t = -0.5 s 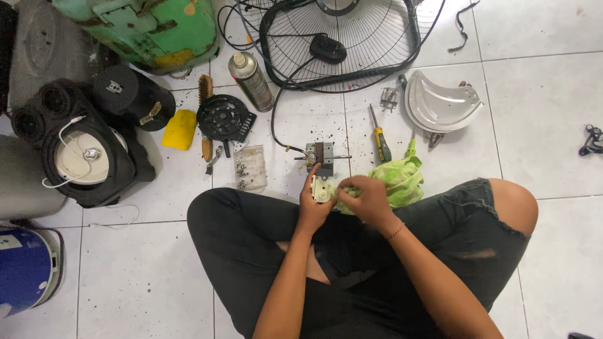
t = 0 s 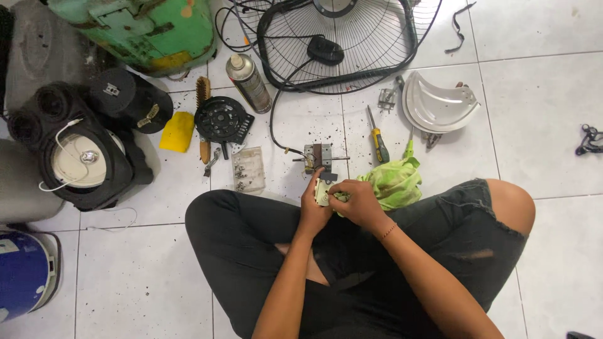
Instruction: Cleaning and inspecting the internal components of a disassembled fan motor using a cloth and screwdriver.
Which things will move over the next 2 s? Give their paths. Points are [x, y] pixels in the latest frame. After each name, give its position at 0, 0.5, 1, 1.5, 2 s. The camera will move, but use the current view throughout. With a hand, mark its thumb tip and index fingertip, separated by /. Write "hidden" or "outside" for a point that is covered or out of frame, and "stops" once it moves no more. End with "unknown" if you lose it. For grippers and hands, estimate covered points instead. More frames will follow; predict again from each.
left hand: [334, 195]/[323, 167] [336, 194]/[324, 168] [340, 200]/[328, 169] [342, 203]/[332, 173] [342, 213]/[341, 200]
right hand: [332, 199]/[331, 193] [332, 192]/[334, 189] [353, 167]/[355, 163] [348, 171]/[349, 166] [330, 191]/[331, 186]

